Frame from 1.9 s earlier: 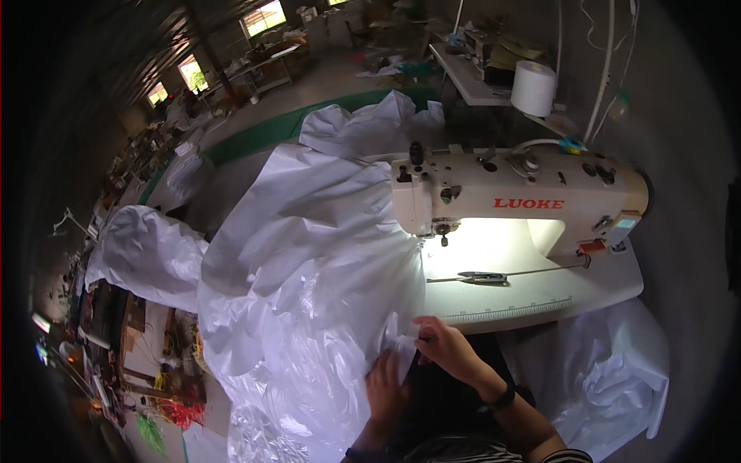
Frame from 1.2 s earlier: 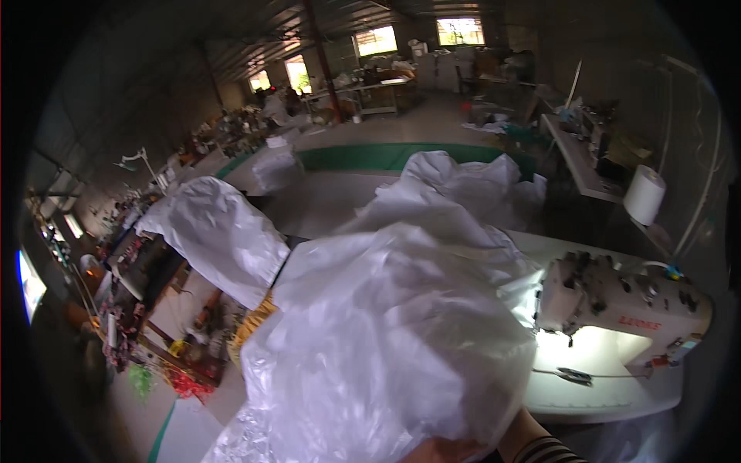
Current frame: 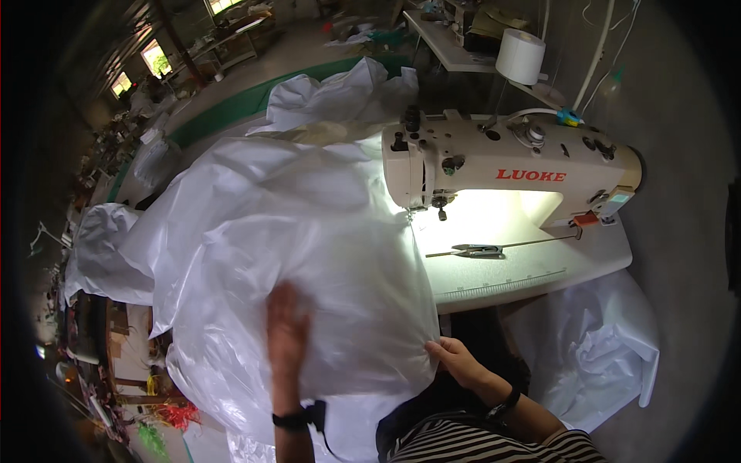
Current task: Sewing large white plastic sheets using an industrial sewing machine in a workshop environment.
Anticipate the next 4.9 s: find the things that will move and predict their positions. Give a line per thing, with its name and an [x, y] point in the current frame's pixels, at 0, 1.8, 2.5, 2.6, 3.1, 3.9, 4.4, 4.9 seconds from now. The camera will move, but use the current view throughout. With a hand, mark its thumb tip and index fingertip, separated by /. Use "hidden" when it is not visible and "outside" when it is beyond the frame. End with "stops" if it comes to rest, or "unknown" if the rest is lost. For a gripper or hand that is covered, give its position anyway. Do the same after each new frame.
large white plastic sheet: [295, 272] [314, 314] [318, 307] [314, 308] [317, 304] [314, 298] [311, 297] [309, 296]
left hand: [309, 311]/[295, 283] [436, 423]/[424, 421] [414, 321]/[417, 289] [410, 324]/[414, 292] [419, 305]/[423, 280] [415, 265]/[418, 247] [409, 262]/[414, 241] [407, 265]/[416, 246]
right hand: [428, 344]/[418, 352] [430, 372]/[434, 363] [439, 327]/[440, 312] [429, 333]/[430, 323] [428, 335]/[424, 320] [442, 294]/[446, 285] [424, 257]/[424, 250] [430, 243]/[423, 234]

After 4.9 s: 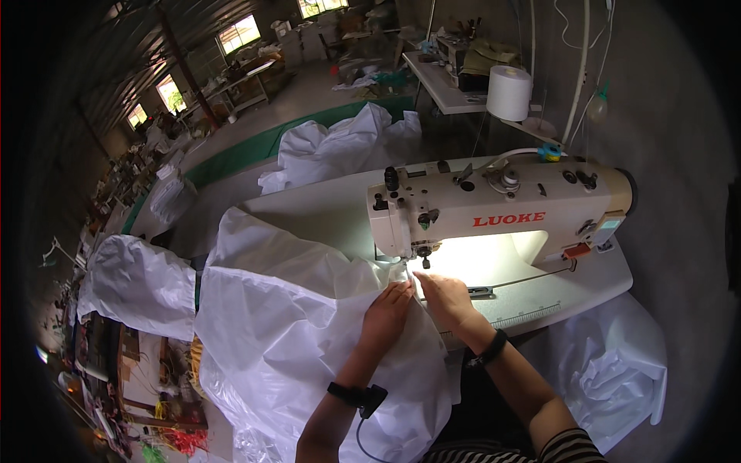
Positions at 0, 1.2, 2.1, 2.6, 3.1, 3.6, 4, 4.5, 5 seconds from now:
large white plastic sheet: [313, 336] [310, 330] [320, 349] [316, 344] [316, 359] [323, 375] [326, 383] [318, 377] [310, 354]
left hand: [404, 308]/[412, 290] [392, 297]/[401, 284] [425, 443]/[416, 423] [346, 435]/[345, 426] [364, 459]/[363, 446] outside/[401, 462] outside/[369, 462] outside [362, 447]/[364, 443]
right hand: [425, 287]/[418, 279] [407, 303]/[406, 282] unknown

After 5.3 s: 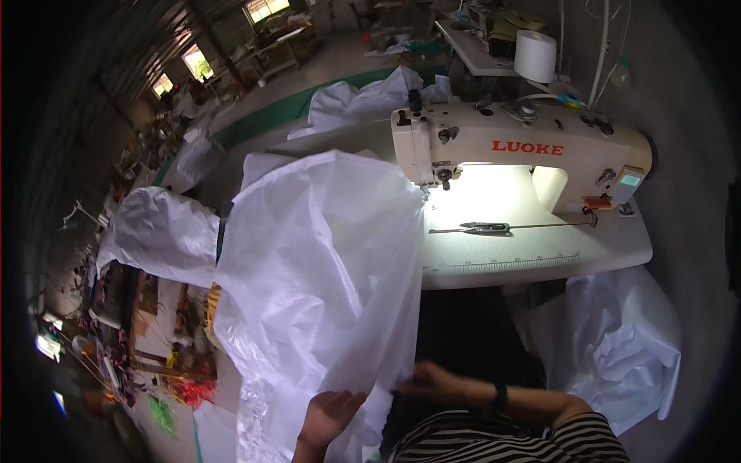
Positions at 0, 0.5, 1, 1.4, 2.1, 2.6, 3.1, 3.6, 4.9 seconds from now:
large white plastic sheet: [322, 284] [333, 298] [334, 291] [333, 286] [335, 281] [337, 244] [336, 250] [337, 253] [336, 275]
left hand: [358, 404]/[364, 396] [409, 427]/[415, 415] [422, 419]/[429, 413] [428, 415]/[429, 412] [386, 281]/[382, 252] [370, 218]/[365, 195] [363, 293]/[356, 262] [323, 241]/[322, 212] [374, 395]/[367, 395]
right hand: [404, 381]/[403, 373] [423, 459]/[413, 454] [426, 357]/[413, 348] [440, 327]/[450, 300] [441, 336]/[439, 309] [434, 270]/[431, 245] [441, 300]/[443, 284] [448, 368]/[443, 370] [434, 350]/[429, 344]

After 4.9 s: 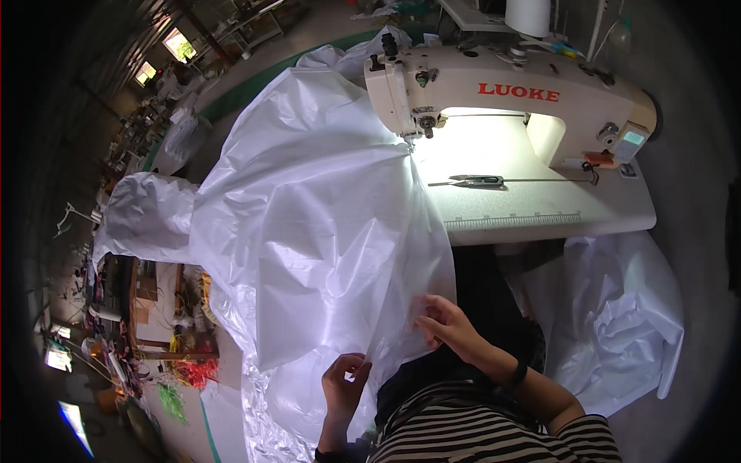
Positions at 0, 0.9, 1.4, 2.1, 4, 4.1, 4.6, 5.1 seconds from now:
large white plastic sheet: [318, 237] [316, 249] [314, 259] [314, 254] [318, 223] [319, 224] [316, 221] [312, 214]
left hand: [365, 364]/[358, 364] [390, 396]/[396, 380] [362, 382]/[365, 378] [386, 390]/[393, 380] [371, 346]/[376, 341] [360, 343]/[363, 339] [335, 315]/[326, 305] [247, 245]/[239, 238]
right hand: [425, 315]/[419, 308] [399, 415]/[399, 406] [392, 414]/[393, 402] [425, 413]/[422, 406] [443, 284]/[442, 252] [443, 288]/[442, 256] [431, 296]/[428, 263] [420, 224]/[418, 196]

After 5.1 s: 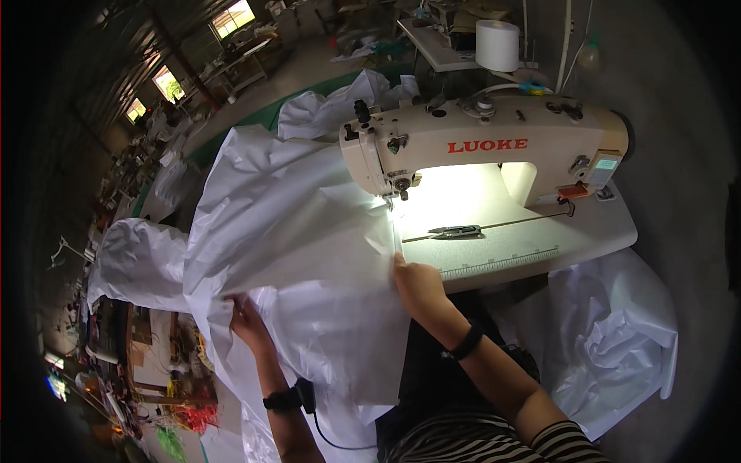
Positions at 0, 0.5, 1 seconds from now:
large white plastic sheet: [301, 272] [296, 262] [297, 253]
left hand: [241, 301]/[233, 294] [245, 266]/[241, 261] [244, 243]/[240, 242]
right hand: [404, 276]/[401, 249] [404, 269]/[399, 246] [400, 246]/[397, 225]

